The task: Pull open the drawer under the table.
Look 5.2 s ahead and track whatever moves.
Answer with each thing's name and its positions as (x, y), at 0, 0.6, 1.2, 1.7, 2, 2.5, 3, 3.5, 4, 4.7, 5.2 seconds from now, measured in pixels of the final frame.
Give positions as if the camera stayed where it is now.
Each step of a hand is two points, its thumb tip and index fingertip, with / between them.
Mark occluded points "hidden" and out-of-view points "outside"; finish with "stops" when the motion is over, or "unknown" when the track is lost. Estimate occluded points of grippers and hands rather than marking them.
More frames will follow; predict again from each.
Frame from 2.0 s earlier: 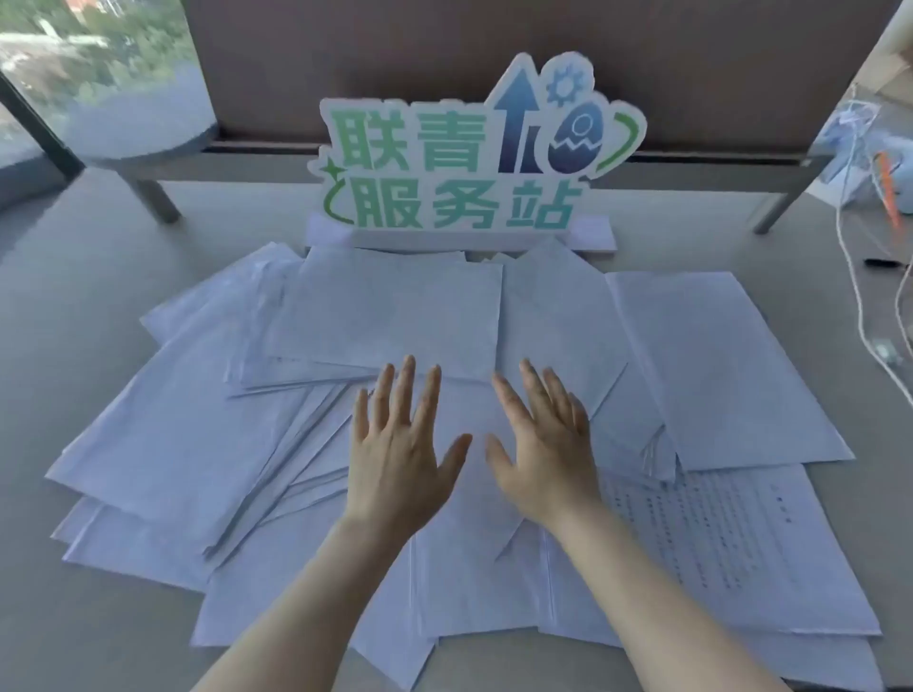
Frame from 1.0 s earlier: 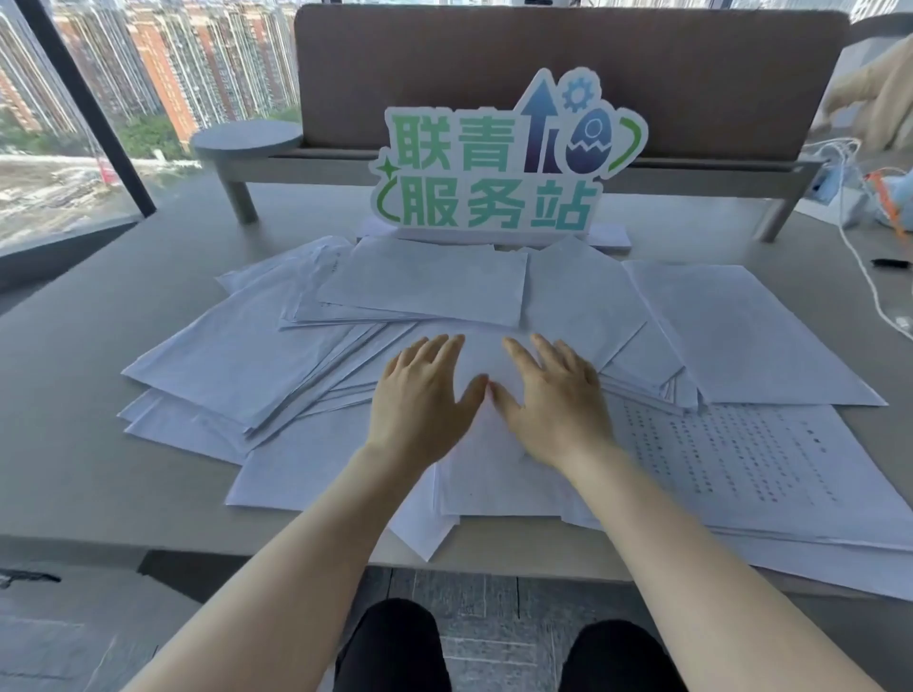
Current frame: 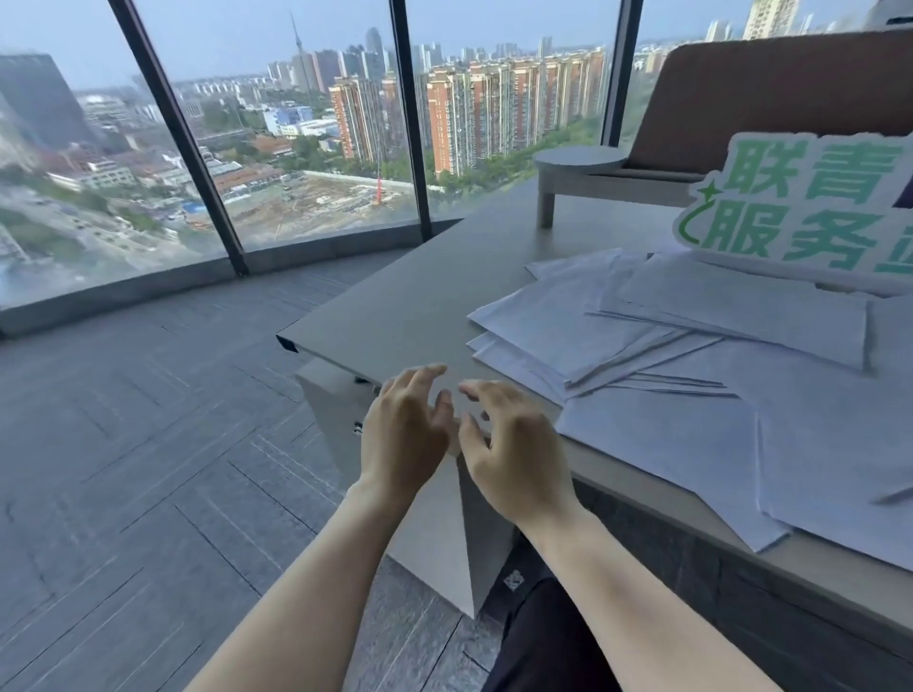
beige desk drawer: (349, 417) (349, 417) (384, 440) (381, 438) (381, 439) (364, 454) (334, 500) (294, 543) (259, 589) (237, 627) (207, 660)
left hand: (440, 393)/(439, 366) (359, 451)/(360, 436) (362, 441)/(372, 456) (368, 436)/(371, 440) (366, 438)/(371, 441) (344, 461)/(347, 461) (285, 515)/(289, 515) (216, 572)/(232, 568) (178, 609)/(195, 602) (143, 642)/(164, 634) (125, 551)/(137, 534)
right hand: (465, 416)/(463, 384) (447, 484)/(451, 455) (456, 491)/(460, 473) (462, 484)/(460, 474) (463, 484)/(460, 476) (426, 498)/(438, 503) (369, 578)/(389, 581) (293, 674)/(324, 672) outside outside (230, 654)/(255, 653)

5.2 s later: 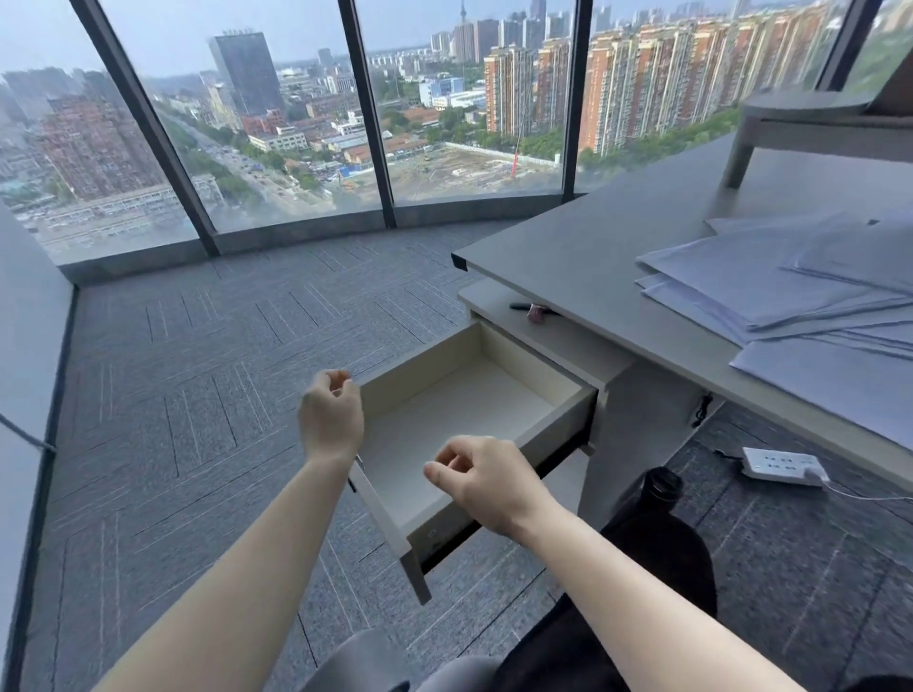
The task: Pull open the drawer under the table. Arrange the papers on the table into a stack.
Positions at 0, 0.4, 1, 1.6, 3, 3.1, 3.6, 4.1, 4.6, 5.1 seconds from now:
left hand: (345, 381)/(350, 375) (543, 307)/(549, 300) outside outside outside outside outside unknown
right hand: (424, 461)/(435, 473) (581, 369)/(582, 381) outside outside outside outside unknown

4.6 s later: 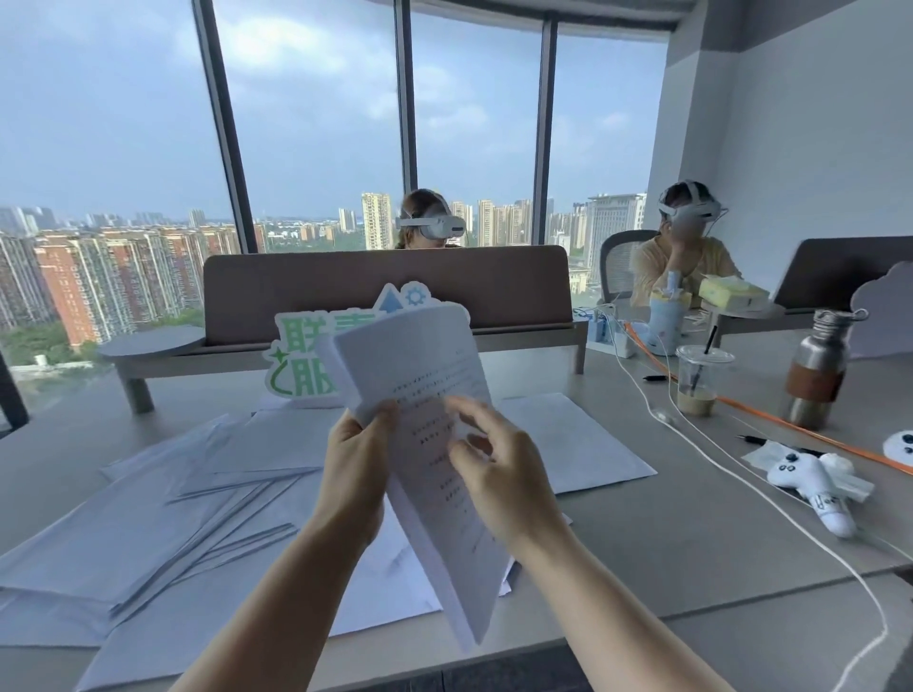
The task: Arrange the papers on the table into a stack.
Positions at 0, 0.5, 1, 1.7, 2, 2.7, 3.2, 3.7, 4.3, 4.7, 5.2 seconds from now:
stack of white papers with printed page: (435, 457) (426, 438) (401, 456) (333, 491) (333, 496) (307, 470) (312, 490) (334, 495) (307, 522) (293, 542) (331, 551)
bunch of blank white sheets: (389, 486) (389, 486) (389, 486) (389, 486) (414, 434) (410, 422) (422, 382) (396, 384) (353, 454) (329, 472) (328, 483)
left hand: (397, 407)/(416, 401) (369, 394)/(381, 396) (343, 473)/(348, 480) (286, 507)/(288, 503) (288, 508)/(289, 504) (268, 498)/(267, 496) (268, 511)/(269, 508) (286, 516)/(288, 512) (267, 539)/(275, 523) (247, 489)/(276, 508) (267, 553)/(272, 532)
right hand: (455, 441)/(444, 392) (476, 433)/(484, 411) (486, 431)/(479, 433) (482, 507)/(494, 492) (492, 489)/(487, 489) (518, 435)/(513, 448) (534, 407)/(540, 414) (506, 403)/(515, 413) (376, 486)/(377, 500) (328, 523)/(327, 539) (243, 554)/(277, 570)

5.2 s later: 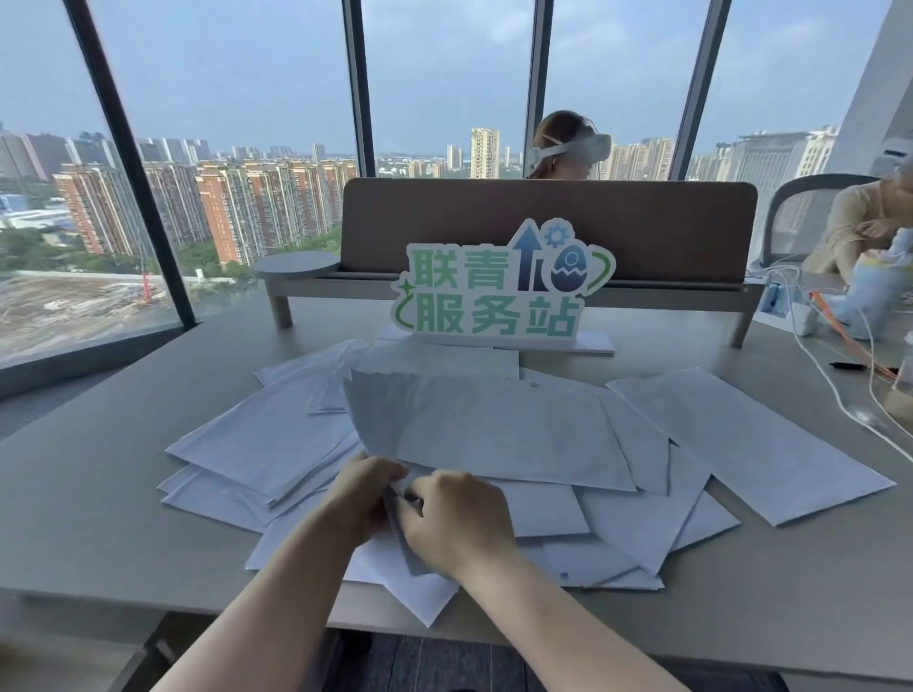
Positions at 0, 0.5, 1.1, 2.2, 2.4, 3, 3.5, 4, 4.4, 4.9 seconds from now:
stack of white papers with printed page: (456, 492) (448, 457) (441, 456) (452, 462) (465, 455) (500, 443) (499, 449) (493, 448) (482, 460) (486, 465)
bunch of blank white sheets: (492, 435) (504, 428) (503, 430) (473, 462) (478, 457) (512, 440) (510, 447) (504, 447) hidden hidden
blank white paper: (745, 442) (745, 442) (745, 442) (745, 442) (745, 442) (746, 430) (759, 435) (621, 378) (523, 430) (502, 444)
left hand: (401, 483)/(406, 463) (407, 487)/(407, 456) (401, 489)/(407, 460) (419, 490)/(418, 450) (420, 484)/(411, 450) (454, 470)/(448, 439) (455, 471)/(445, 439) (441, 470)/(437, 445) (426, 475)/(427, 449) (434, 477)/(427, 451)
right hand: (388, 483)/(415, 504) (450, 478)/(469, 426) (483, 504)/(476, 489) (467, 413)/(458, 417) (528, 408)/(518, 413) (730, 483)/(734, 467) (762, 475)/(746, 467) (625, 423)/(620, 429) (499, 474)/(491, 477) (430, 479)/(447, 486)

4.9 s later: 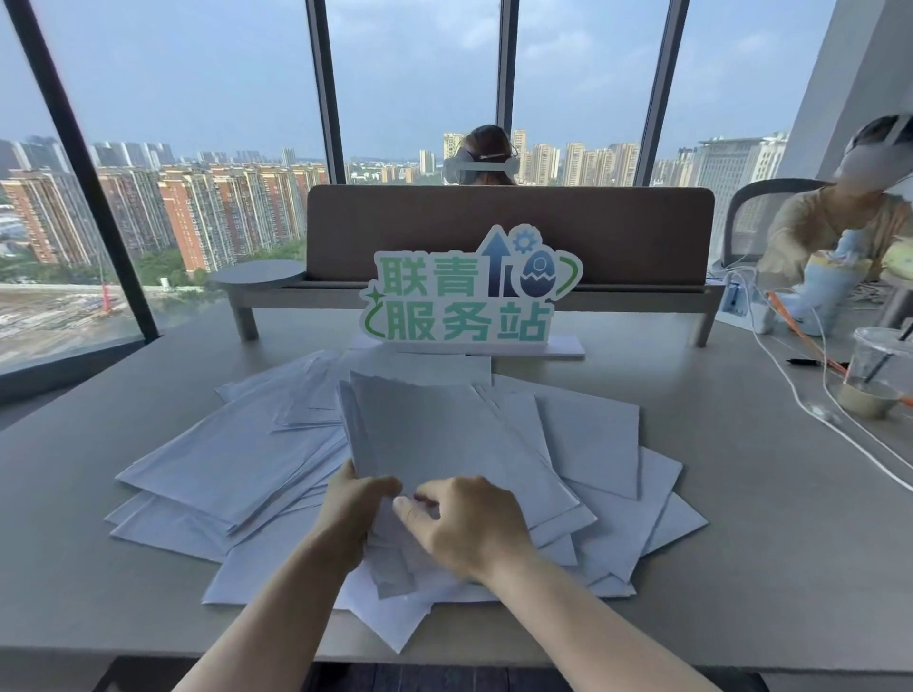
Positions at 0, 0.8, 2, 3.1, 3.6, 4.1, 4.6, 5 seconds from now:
stack of white papers with printed page: (456, 478) (466, 390) (339, 433) (339, 446) (359, 466) (335, 479) (361, 467) (337, 441)
white paper sheets: (588, 439) (588, 439) (556, 424) (518, 400) (475, 415) (377, 443) (373, 463) hidden
left hand: (403, 493)/(397, 466) (416, 429)/(409, 412) (315, 478)/(313, 469) (311, 492)/(308, 481) (335, 495)/(327, 475) (303, 458)/(323, 460) (335, 511)/(331, 470) (296, 488)/(288, 451)
right hand: (397, 497)/(417, 502) (543, 380)/(537, 374) (557, 477)/(553, 461) (566, 410)/(563, 417) (487, 395)/(482, 401) (353, 455)/(357, 468) (381, 461)/(368, 450) (549, 472)/(550, 470)

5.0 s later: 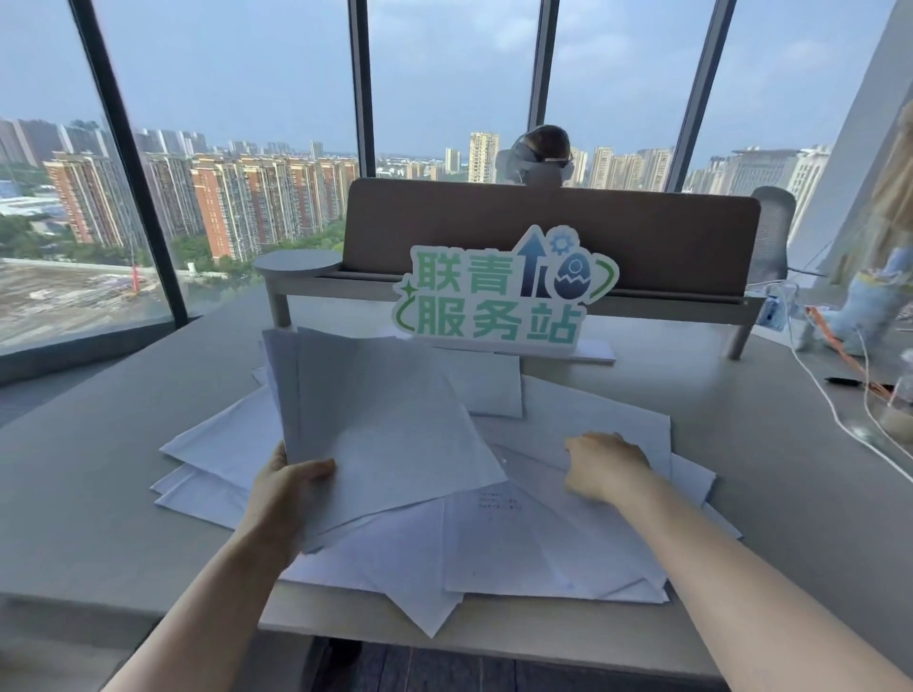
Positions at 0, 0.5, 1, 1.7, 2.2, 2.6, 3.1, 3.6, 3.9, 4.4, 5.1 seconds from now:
stack of white papers with printed page: (374, 428) (367, 441) (365, 446) (371, 448) (388, 445) (407, 448) (406, 458) (434, 461) (436, 467) (427, 429) (447, 402)
bunch of blank white sheets: (592, 431) (588, 433) (600, 466) (608, 468) (588, 398) (478, 405) (457, 448) (448, 459) hidden hidden hidden
left hand: (333, 471)/(327, 435) (329, 479)/(324, 445) (331, 483)/(324, 447) (334, 484)/(327, 447) (342, 485)/(339, 450) (367, 487)/(367, 441) (352, 436)/(367, 430) (387, 472)/(372, 446) (396, 489)/(379, 446) (380, 485)/(371, 441) (411, 444)/(397, 438)
right hand: (580, 474)/(580, 472) (613, 464)/(595, 455) (567, 505)/(577, 514) (575, 495)/(570, 501) (612, 433)/(606, 424) (497, 419)/(492, 411) (394, 432)/(404, 461) (525, 447)/(536, 432) (523, 453)/(510, 457) (503, 408)/(529, 404) (513, 428)/(505, 418)

